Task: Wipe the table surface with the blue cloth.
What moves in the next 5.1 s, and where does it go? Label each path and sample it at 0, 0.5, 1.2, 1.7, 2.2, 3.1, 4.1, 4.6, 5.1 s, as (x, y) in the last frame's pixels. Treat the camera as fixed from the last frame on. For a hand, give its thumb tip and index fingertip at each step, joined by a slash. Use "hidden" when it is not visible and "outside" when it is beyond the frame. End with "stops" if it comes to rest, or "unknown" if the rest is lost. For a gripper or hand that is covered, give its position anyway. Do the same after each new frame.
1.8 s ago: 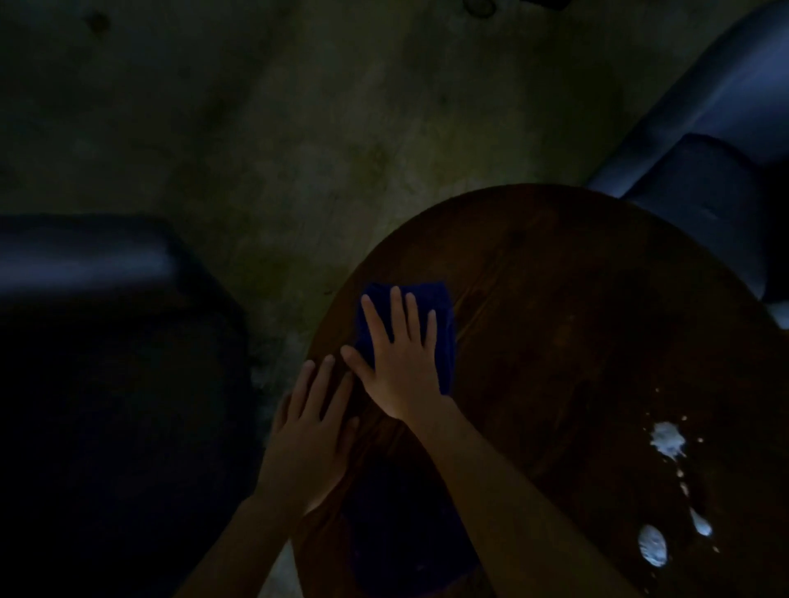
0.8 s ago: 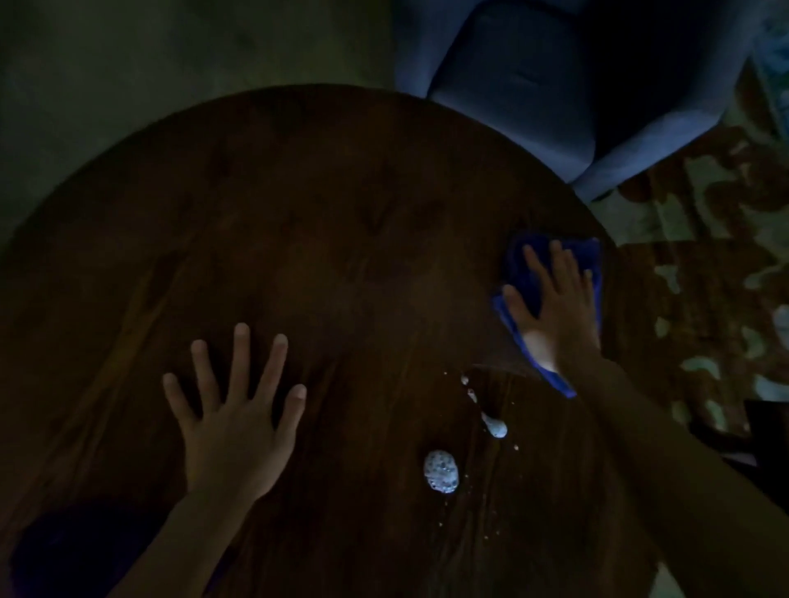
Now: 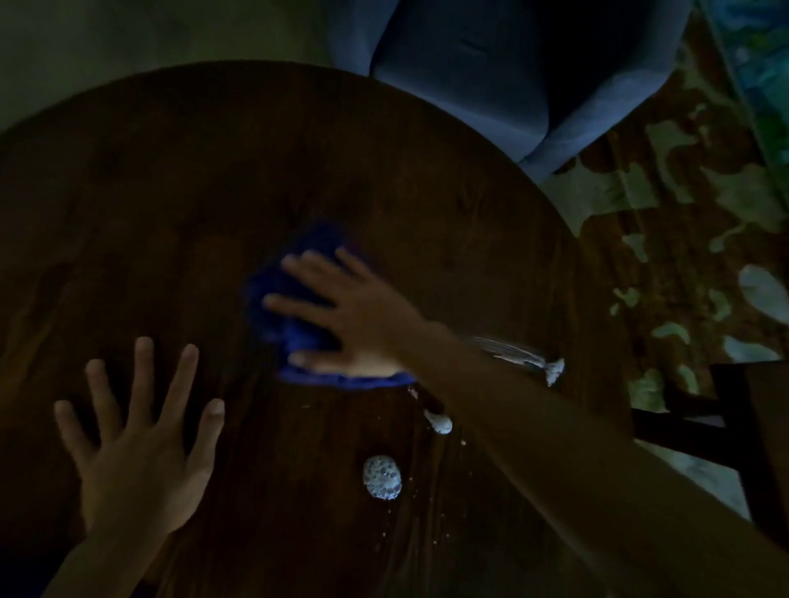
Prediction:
blue cloth: (323, 314) (575, 365) (563, 374) (586, 395) (562, 496) (386, 552) (425, 347) (525, 365) (539, 432)
right hand: (302, 348)/(282, 290) (540, 355)/(553, 310) (528, 362)/(538, 312) (555, 375)/(573, 331) (515, 516)/(523, 450) outside/(343, 519) (381, 336)/(402, 283) (484, 343)/(506, 297) (499, 430)/(509, 369)

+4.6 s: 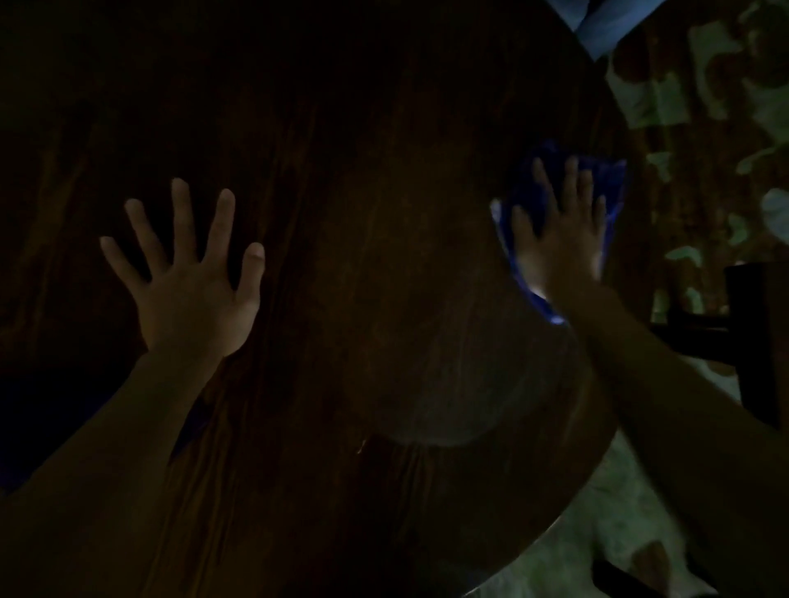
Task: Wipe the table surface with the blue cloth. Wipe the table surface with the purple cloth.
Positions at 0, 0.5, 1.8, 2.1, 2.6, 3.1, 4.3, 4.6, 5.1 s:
blue cloth: (558, 224) (566, 286) (577, 242) (397, 204) (105, 202) (69, 209) stops
purple cloth: (74, 425) (74, 425) (74, 425) (74, 425) (74, 425) (74, 425) (275, 246) (374, 139) (520, 191)
left hand: (256, 249)/(219, 195) (262, 249)/(224, 197) (262, 342)/(225, 296) (101, 350)/(76, 303) outside outside (263, 327)/(195, 282) (284, 329)/(247, 283) (286, 327)/(241, 276)
right hand: (519, 203)/(543, 159) (528, 288)/(541, 230) (536, 235)/(556, 188) (340, 200)/(366, 146) (30, 220)/(56, 153) outside (254, 306)/(192, 271) (308, 137)/(304, 89) (470, 163)/(480, 123)

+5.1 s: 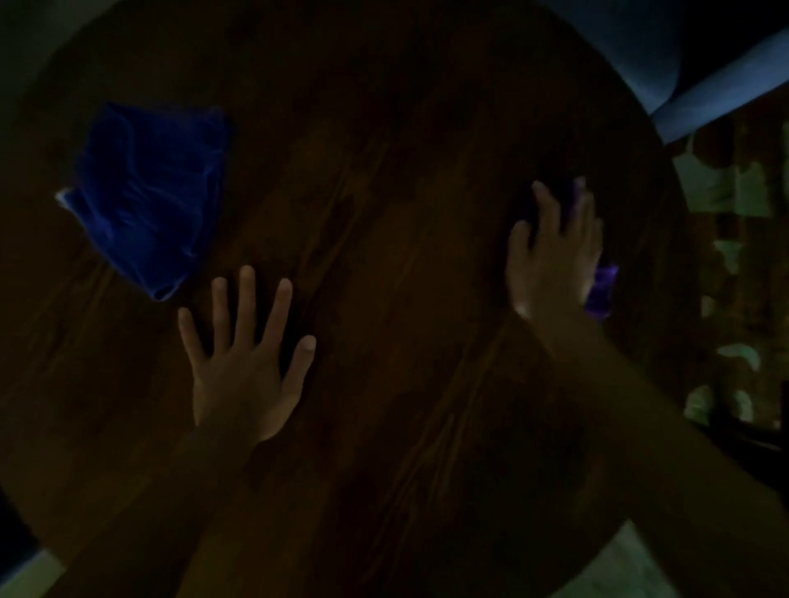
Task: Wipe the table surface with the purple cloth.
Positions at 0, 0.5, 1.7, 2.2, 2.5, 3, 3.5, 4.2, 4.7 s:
purple cloth: (563, 255) (623, 332) (515, 398) (587, 202) (527, 262) (415, 374) (422, 177) (301, 378) (396, 319)
left hand: (308, 336)/(280, 281) (389, 346)/(365, 278) (401, 337)/(385, 274) (393, 320)/(356, 257) (372, 328)/(344, 268) (311, 340)/(280, 282) (308, 338)/(282, 285) (171, 396)/(136, 342) (154, 396)/(120, 341)
right hand: (517, 220)/(535, 183) (584, 299)/(606, 263) (458, 392)/(457, 335) (530, 180)/(542, 138) unknown

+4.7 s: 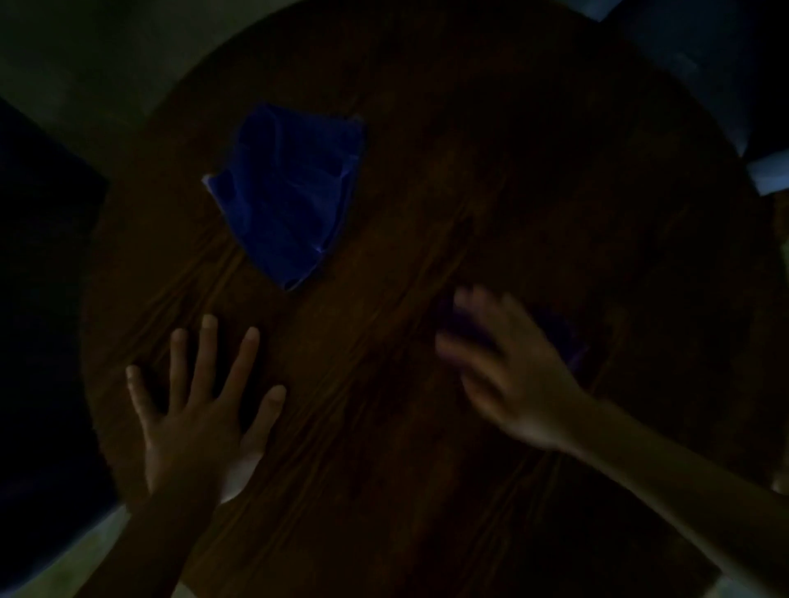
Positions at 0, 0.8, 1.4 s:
purple cloth: (512, 342) (329, 366) (263, 382)
left hand: (279, 384)/(243, 325) (176, 460)/(164, 392) (188, 485)/(168, 412)
right hand: (461, 381)/(437, 337) (267, 363)/(280, 312) (184, 389)/(205, 321)

